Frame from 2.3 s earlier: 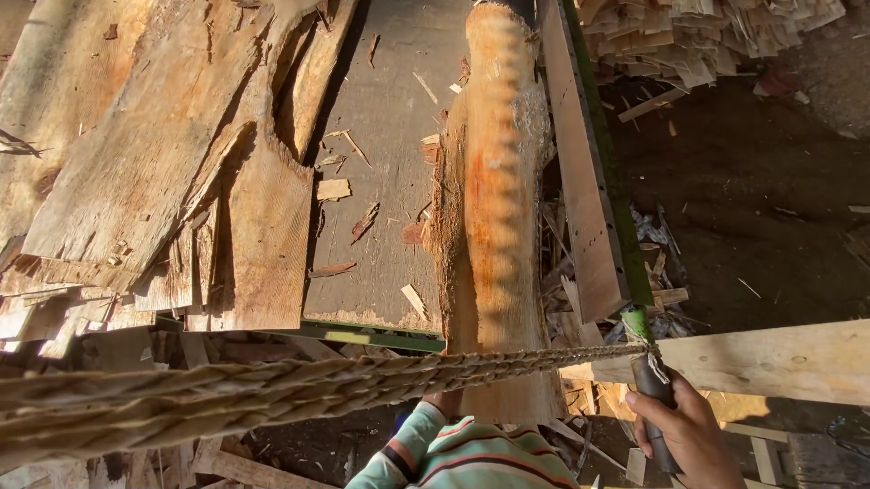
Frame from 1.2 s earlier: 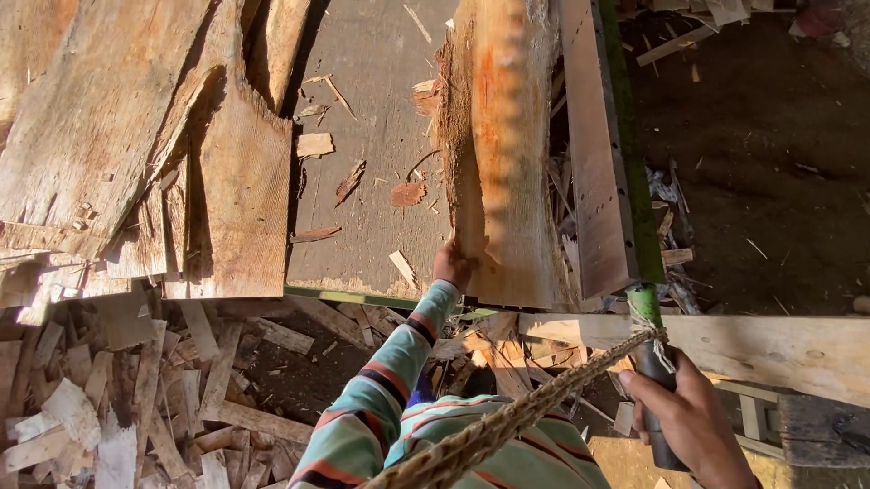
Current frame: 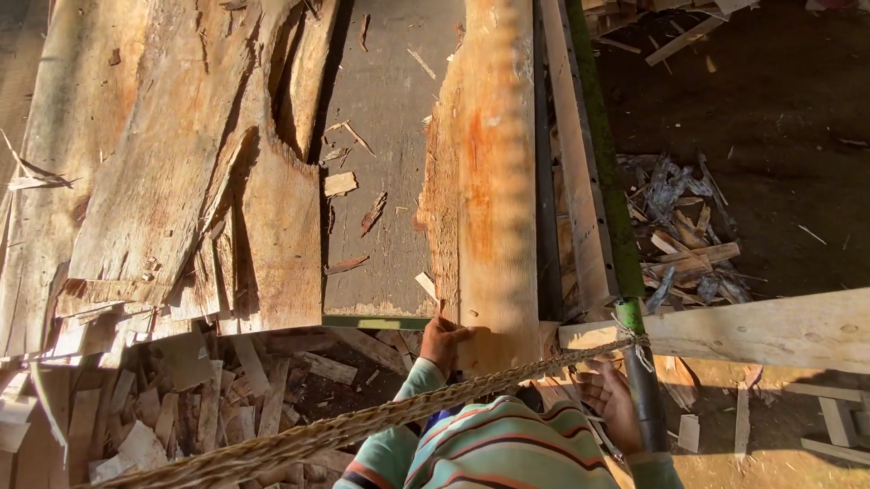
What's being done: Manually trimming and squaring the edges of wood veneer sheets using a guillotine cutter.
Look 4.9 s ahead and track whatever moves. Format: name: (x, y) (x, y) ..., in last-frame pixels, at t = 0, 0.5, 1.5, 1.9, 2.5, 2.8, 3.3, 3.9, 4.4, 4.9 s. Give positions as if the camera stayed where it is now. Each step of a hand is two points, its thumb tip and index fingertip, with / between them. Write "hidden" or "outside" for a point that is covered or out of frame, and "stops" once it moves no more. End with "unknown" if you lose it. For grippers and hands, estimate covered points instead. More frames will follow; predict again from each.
guillotine cutter blade arm with handle: (594, 170) (594, 170) (594, 170) (594, 170) (590, 179) (586, 170) (572, 157) stops
long orange-stained veneer sheet: (487, 163) (487, 174) (507, 189) (503, 175) (510, 151) (509, 141) (507, 123) (509, 129) (509, 157) (514, 144)
left hand: (471, 325)/(458, 323) (458, 327)/(438, 305) (464, 345)/(464, 335) (476, 335)/(474, 332) (487, 273)/(474, 265) (488, 267)/(481, 259) (494, 262)/(480, 248) (489, 274)/(477, 256) (487, 314)/(479, 294) (494, 278)/(487, 260)
right hand: (615, 361)/(589, 360) (522, 353)/(525, 326) (501, 420)/(524, 412) (599, 402)/(597, 369) (614, 356)/(630, 321) (604, 361)/(629, 325) (599, 357)/(622, 330) (614, 362)/(642, 333) (625, 361)/(654, 326) (612, 356)/(624, 329)

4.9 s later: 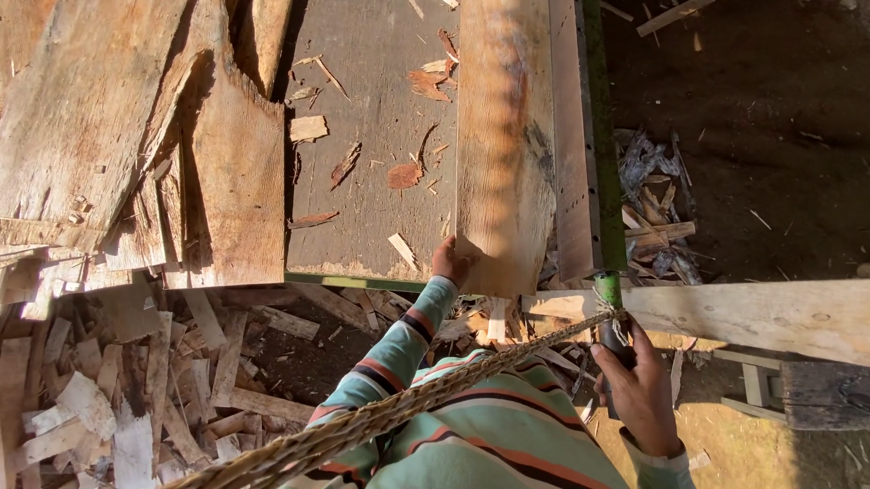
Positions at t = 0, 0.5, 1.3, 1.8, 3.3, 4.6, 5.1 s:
guillotine cutter blade arm with handle: (585, 143) (606, 140) (595, 157) (601, 152) (584, 171) (577, 158) (576, 163)
long orange-stained veneer sheet: (506, 115) (504, 136) (497, 145) (503, 134) (505, 116) (469, 129) (431, 149)
left hand: (473, 256)/(467, 237) (466, 304)/(460, 281) (465, 295)/(460, 281) (467, 281)/(463, 268) (479, 224)/(468, 208) (416, 287)/(409, 270) (355, 312)/(350, 312)
right hand: (596, 348)/(608, 321) (630, 367)/(656, 332) (614, 368)/(635, 325) (610, 362)/(630, 321) (578, 355)/(600, 327) (567, 357)/(587, 350) (582, 362)/(598, 365)

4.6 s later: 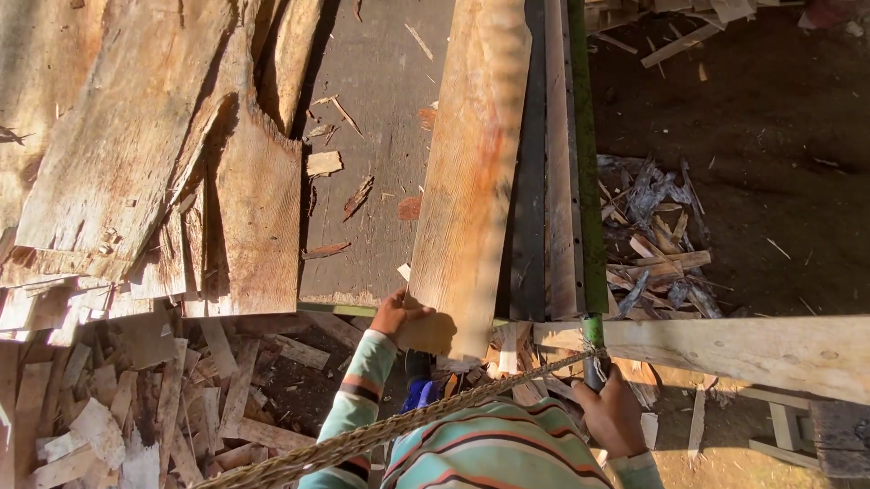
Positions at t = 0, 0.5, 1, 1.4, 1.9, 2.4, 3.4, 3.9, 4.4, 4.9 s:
guillotine cutter blade arm with handle: (574, 183) (574, 187) (569, 175) (570, 180) (581, 181) (581, 199) (572, 218) (583, 180) stops
long orange-stained veneer sheet: (474, 156) (435, 178) (398, 179) (299, 242) (241, 235) (262, 204) (315, 208) (230, 198) (315, 167) (487, 164)
left hand: (426, 309)/(419, 293) (366, 335)/(361, 334) (340, 341)/(347, 330) (250, 303)/(259, 307) (145, 305)/(163, 300) (189, 222)/(199, 218) (224, 212)/(230, 209) (152, 194)/(154, 203) outside (440, 315)/(429, 313)
right hand: (577, 379)/(597, 372) (591, 384)/(609, 388) (591, 376)/(608, 372) (591, 378)/(607, 382) (593, 383)/(612, 388) (587, 386)/(601, 383) (572, 386)/(592, 376) (505, 377)/(533, 345) (494, 376)/(491, 358) (503, 340)/(504, 341)

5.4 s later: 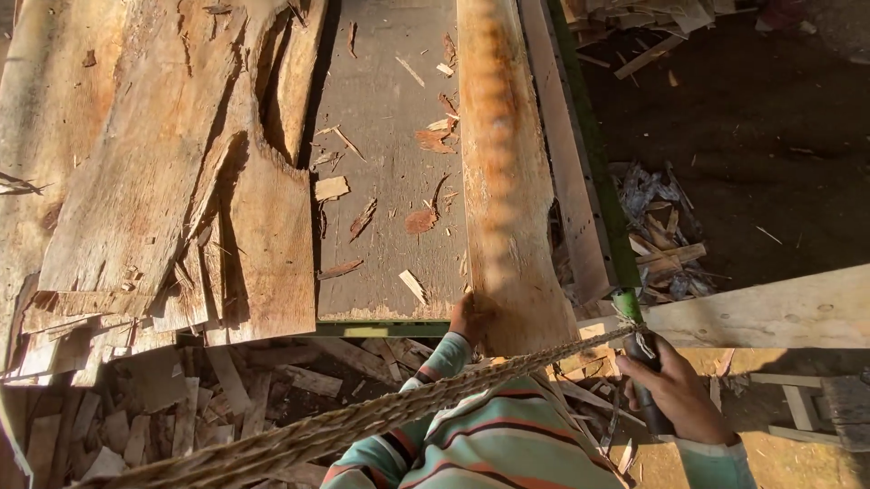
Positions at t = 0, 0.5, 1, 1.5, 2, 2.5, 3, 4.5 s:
guillotine cutter blade arm with handle: (582, 170) (585, 169) (575, 182) (582, 180) (601, 182) (579, 189) (607, 170) (597, 175)
long orange-stained veneer sheet: (508, 156) (504, 147) (511, 157) (508, 151) (520, 156) (520, 156) (514, 144) (495, 204)
left hand: (488, 301)/(487, 296) (491, 270)/(486, 254) (499, 271)/(492, 256) (492, 270)/(471, 248) (682, 419)/(703, 367) (628, 423)/(621, 379) (516, 271)/(472, 258) (469, 332)/(474, 324)
right hand: (638, 353)/(627, 350) (617, 367)/(630, 346) (607, 364)/(622, 352) (616, 361)/(631, 358) (640, 401)/(630, 385) (629, 388)/(627, 375) (641, 368)/(647, 378) (573, 404)/(569, 391)

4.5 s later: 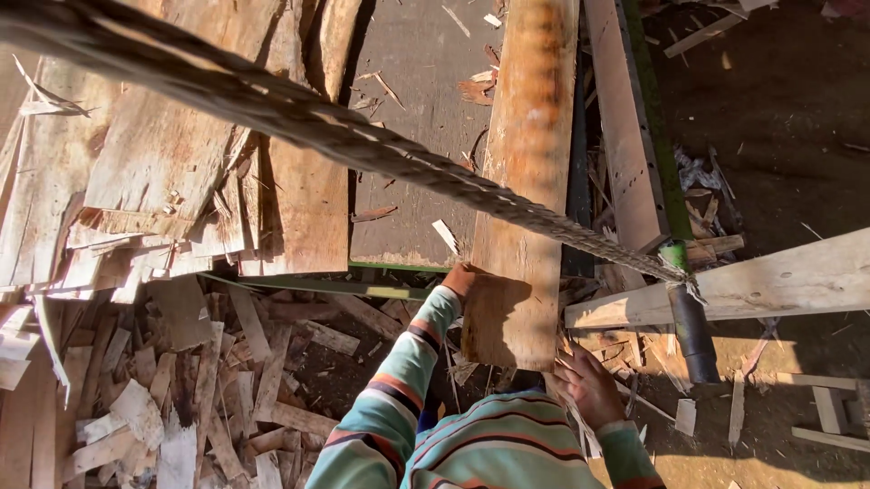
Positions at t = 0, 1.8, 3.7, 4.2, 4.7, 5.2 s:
long orange-stained veneer sheet: (527, 156) (80, 260) hidden hidden hidden hidden
wide cracked veneer sheet with jagged end: (170, 136) (170, 136) (211, 71) (209, 83) (163, 88) (243, 156)
left hand: (484, 280)/(490, 274) outside (169, 185)/(138, 192) (150, 181)/(126, 188) (111, 159)/(100, 155) (199, 292)/(220, 269)
right hand: (578, 355)/(574, 346) (324, 288)/(323, 264) unknown

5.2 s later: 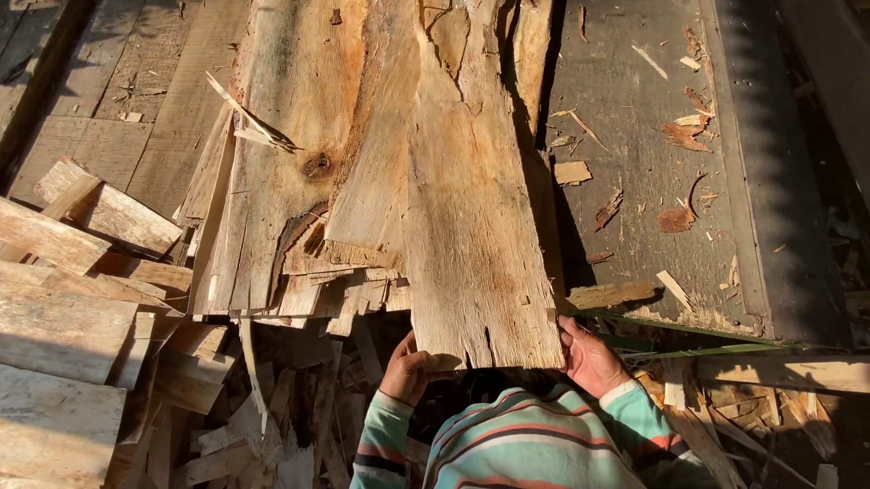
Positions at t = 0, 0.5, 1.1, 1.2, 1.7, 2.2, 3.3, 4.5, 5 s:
guillotine cutter blade arm with handle: (836, 88) (836, 88) (836, 88) (836, 88) (836, 88) outside (861, 215) outside outside
wide cracked veneer sheet with jagged end: (473, 204) (516, 207) (719, 250) (716, 267) (742, 246) (742, 227) (738, 191) (773, 232) (749, 221)
left hand: (428, 350)/(437, 323) (498, 353)/(497, 341) (668, 367)/(661, 360) (668, 368)/(661, 354) (703, 356)/(693, 340) (697, 329)/(687, 319) (706, 285)/(688, 276) (783, 350)/(731, 291) (680, 343)/(704, 300)
right hand: (571, 321)/(543, 314) (589, 357)/(586, 340) (791, 403)/(777, 396) (791, 408)/(782, 395) (814, 409)/(806, 403) outside (811, 422)/(821, 413) outside outside

